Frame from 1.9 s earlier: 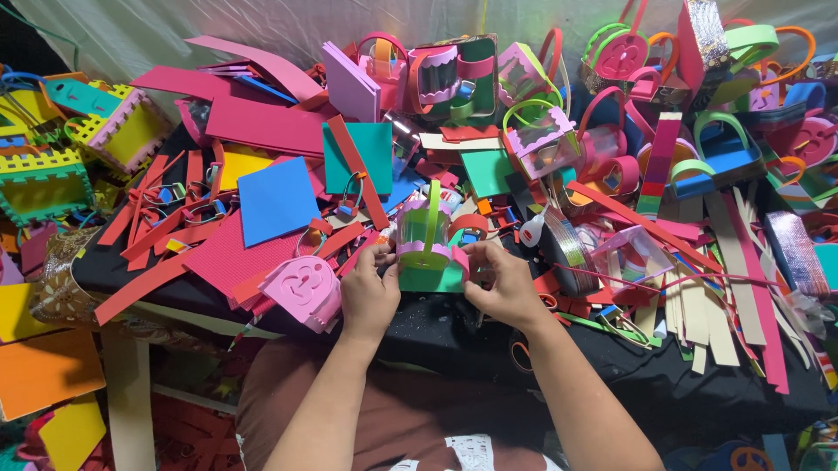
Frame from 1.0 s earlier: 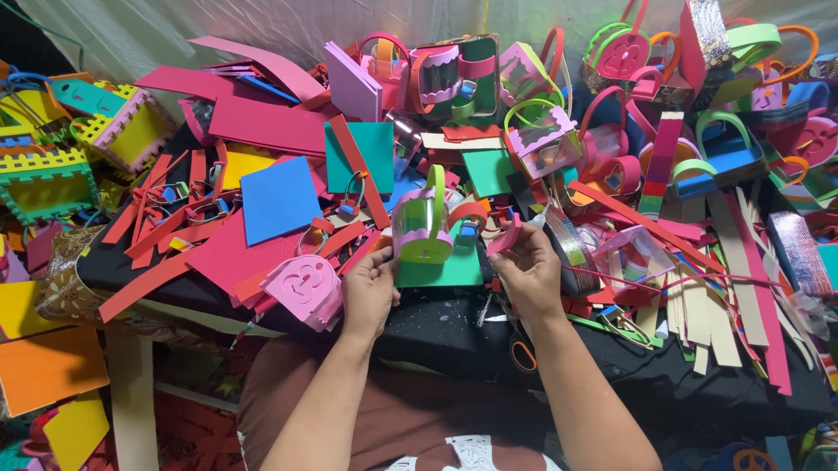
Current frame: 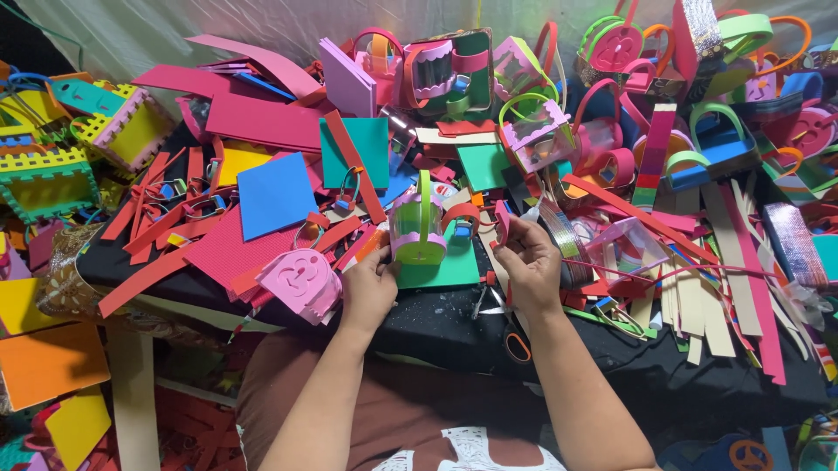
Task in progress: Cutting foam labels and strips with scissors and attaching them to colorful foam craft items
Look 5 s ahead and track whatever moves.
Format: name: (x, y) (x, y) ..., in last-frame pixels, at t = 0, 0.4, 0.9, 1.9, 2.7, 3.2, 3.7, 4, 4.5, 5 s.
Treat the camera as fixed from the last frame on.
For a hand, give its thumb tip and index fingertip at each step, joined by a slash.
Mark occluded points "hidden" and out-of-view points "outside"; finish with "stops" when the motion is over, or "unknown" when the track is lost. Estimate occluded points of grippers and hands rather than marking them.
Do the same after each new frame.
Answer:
small pink foam piece: (503, 221) (504, 220) (494, 230) (437, 270) (407, 261) (441, 275) (460, 271) (477, 255) (472, 244) (470, 262)
orange and black handled scissors: (511, 326) (511, 326) (511, 326) (511, 326) (507, 319) (516, 316) (534, 310) (525, 313) (499, 304) (526, 265)
left hand: (395, 263)/(395, 249) (397, 263)/(384, 249) (406, 265)/(397, 264) (444, 279)/(441, 280) (410, 268)/(408, 270) (445, 280)/(437, 288) (460, 279)/(454, 286) (478, 260)/(473, 269) (478, 251)/(472, 257) (485, 266)/(475, 259)
right hand: (494, 249)/(503, 217) (492, 248)/(504, 216) (487, 256)/(500, 224) (508, 285)/(497, 278) (518, 344)/(518, 307) (533, 339)/(528, 302) (546, 338)/(547, 299) (500, 328)/(508, 290) (483, 324)/(481, 293) (504, 281)/(519, 253)

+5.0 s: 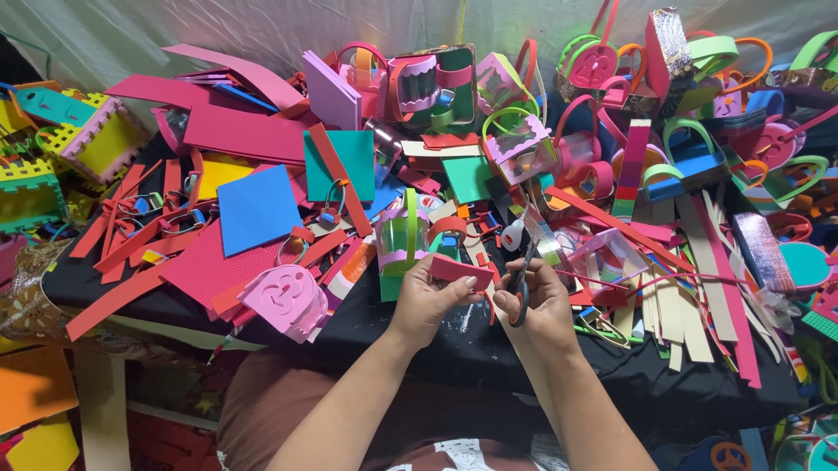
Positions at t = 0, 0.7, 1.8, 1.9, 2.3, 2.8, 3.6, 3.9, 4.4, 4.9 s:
small pink foam piece: (461, 273) (465, 268) (461, 264) (461, 266) (468, 272) (466, 280) (474, 293) (471, 290) (474, 301) (479, 308)
orange and black handled scissors: (521, 277) (499, 326) stops
left hand: (476, 277)/(466, 269) (473, 276)/(472, 266) (470, 276)/(467, 262) (472, 277)/(467, 263) (480, 281)/(476, 263) (466, 273)/(465, 285) (477, 282)/(475, 300) (473, 280)/(474, 297) (471, 280)/(470, 296) (478, 287)/(478, 302)
right hand: (495, 292)/(508, 263) (478, 334)/(475, 313) (470, 328)/(469, 313) (470, 331)/(471, 316) (477, 332)/(487, 302) (480, 339)/(490, 297) (481, 337)/(487, 287) stops

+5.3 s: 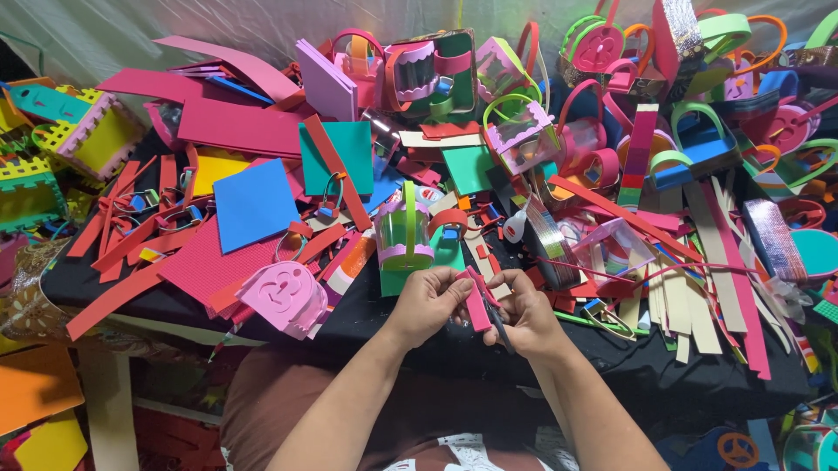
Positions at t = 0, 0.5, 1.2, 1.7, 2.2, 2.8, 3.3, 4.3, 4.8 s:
small pink foam piece: (477, 304) (477, 309) (480, 315) (451, 308) (445, 296) (438, 289) (433, 283) stops
orange and black handled scissors: (492, 314) (494, 321) (503, 316) (509, 306) (531, 308) stops
left hand: (473, 279)/(474, 293) (476, 283)/(475, 299) (477, 293)/(477, 303) (438, 301)/(433, 287) (436, 301)/(425, 289) (429, 294)/(425, 288) (424, 297)/(426, 279) (422, 287)/(421, 279) (421, 281)/(420, 277)
right hand: (477, 338)/(486, 285) (476, 334)/(486, 285) (485, 337)/(503, 284) (523, 322)/(517, 313) (452, 308)/(449, 289) (452, 291)/(448, 283) (443, 284)/(440, 277) (440, 285)/(435, 273) (441, 283)/(436, 272)

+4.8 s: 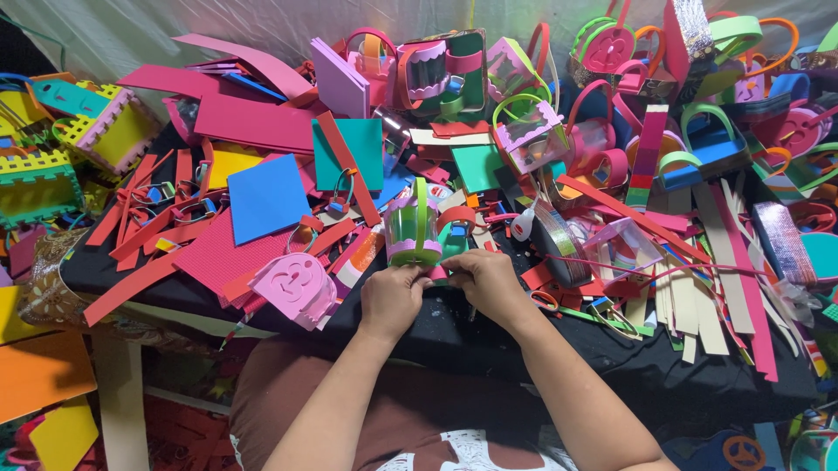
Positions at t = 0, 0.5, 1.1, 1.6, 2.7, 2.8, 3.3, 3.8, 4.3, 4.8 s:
green and lilac foam craft on a green base: (422, 237) (422, 235) (422, 236) (425, 236) (426, 238) (426, 238) (422, 241) (425, 247) (432, 252) (433, 250)
small pink foam piece: (439, 273) (440, 272) (441, 272) (483, 277) (520, 277) stops
curved shiny metallic strip: (559, 241) (559, 241) (559, 241) (559, 241) (570, 229) (562, 226) (608, 151) (568, 203) stops
lime and lilac smiley box with green handle: (532, 136) (532, 136) (532, 136) (532, 136) (532, 136) (532, 136) (532, 136) (532, 136) (532, 136) (515, 147)
long red foam strip: (634, 218) (634, 218) (634, 218) (634, 218) (634, 218) (634, 218) (634, 218) (634, 218) (634, 218) (616, 216)
left hand: (429, 277)/(428, 273) (428, 277)/(425, 276) (431, 282)/(427, 274) (422, 269)/(388, 235) (433, 283)/(377, 216) (435, 282)/(376, 216) (432, 274)/(372, 220) (421, 280)/(387, 228) (420, 284)/(391, 239) (421, 279)/(387, 237)
right hand: (448, 279)/(443, 268) (450, 276)/(446, 267) (449, 280)/(446, 268) (495, 287)/(489, 266) (566, 270)/(594, 237) (571, 268)/(593, 236) (646, 204)/(649, 194) (658, 208)/(673, 198) (674, 236)/(685, 200) (704, 205)/(714, 187)

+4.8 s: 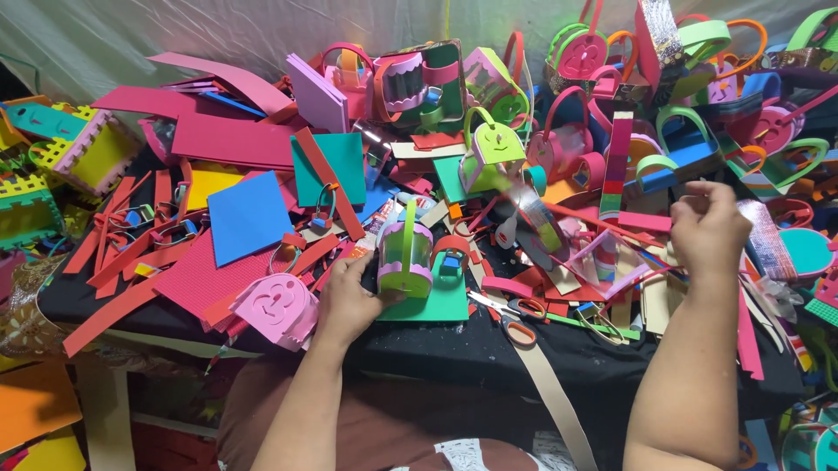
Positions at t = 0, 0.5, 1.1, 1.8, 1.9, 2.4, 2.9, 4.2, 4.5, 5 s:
curved shiny metallic strip: (537, 220) (537, 220) (537, 220) (537, 220) (537, 220) (537, 220) (529, 197) (551, 222) (553, 217) (569, 209)
lilac foam box with clear sides: (609, 266) (649, 266) (594, 269) stops
long pink foam strip: (644, 222) (673, 190) (700, 156) (677, 237) (686, 226) (643, 248) (643, 248) (643, 248) (643, 248) (612, 242)
wide cream foam strip: (560, 275) (560, 275) (614, 211) (623, 267) (630, 256) (595, 255) stops
long red foam strip: (596, 222) (607, 225) (607, 191) (615, 227) (615, 227) (615, 227) (569, 209) (565, 176) (568, 184) (567, 189)
pink foam basket with orange base: (574, 152) (574, 152) (574, 152) (574, 152) (574, 152) (574, 152) (580, 155) (528, 92) stops
left hand: (406, 293)/(371, 251) (406, 291)/(370, 250) (402, 297)/(368, 251) (435, 368)/(402, 329) (441, 370)/(410, 335) (449, 379)/(420, 337) (444, 376)/(422, 328) (453, 389)/(438, 333) (452, 391)/(439, 333) (457, 398)/(446, 336)
right hand: (682, 206)/(691, 188) (681, 187)/(683, 182) (711, 142)/(725, 152) (692, 245)/(703, 256) (719, 227)/(714, 214) (645, 218)/(633, 200) (608, 207)/(608, 201) (597, 195)/(601, 194) (582, 173)/(582, 145) (624, 252)/(624, 236)

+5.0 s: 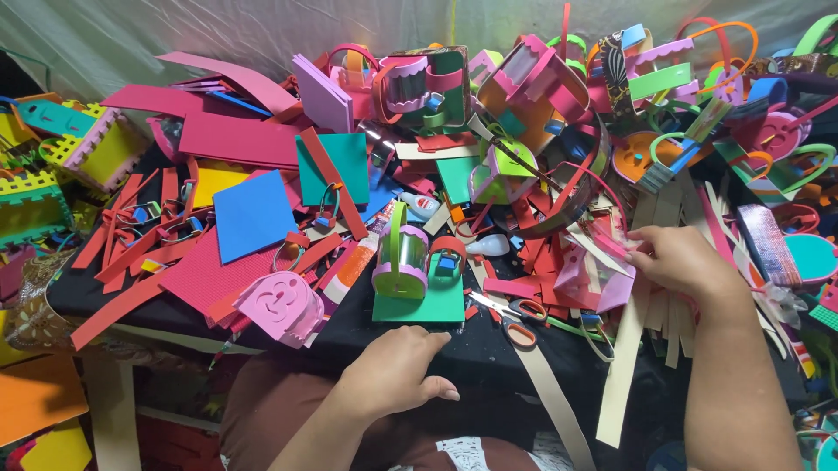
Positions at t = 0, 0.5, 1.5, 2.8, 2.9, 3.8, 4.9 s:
lilac foam box with clear sides: (596, 275) (596, 275) (595, 278) (650, 173) (631, 201) (552, 223) (595, 235)
long pink foam strip: (615, 243) (619, 240) (648, 222) (616, 239) (590, 248) (519, 276) (521, 280)
wide cream foam strip: (600, 254) (600, 254) (610, 255) (719, 125) (679, 144) (591, 201) (636, 228)
left hand: (458, 396)/(448, 335) (456, 394)/(445, 333) (453, 387)/(441, 331) (531, 352)/(515, 272) (534, 347)/(514, 273) (493, 289)/(498, 275) (493, 288)/(489, 277)
right hand: (628, 253)/(628, 238) (623, 255)/(624, 227) (637, 228)/(644, 199) (651, 206)/(660, 204) (623, 220)/(628, 223) (533, 274)/(528, 246) (549, 267)/(530, 274)

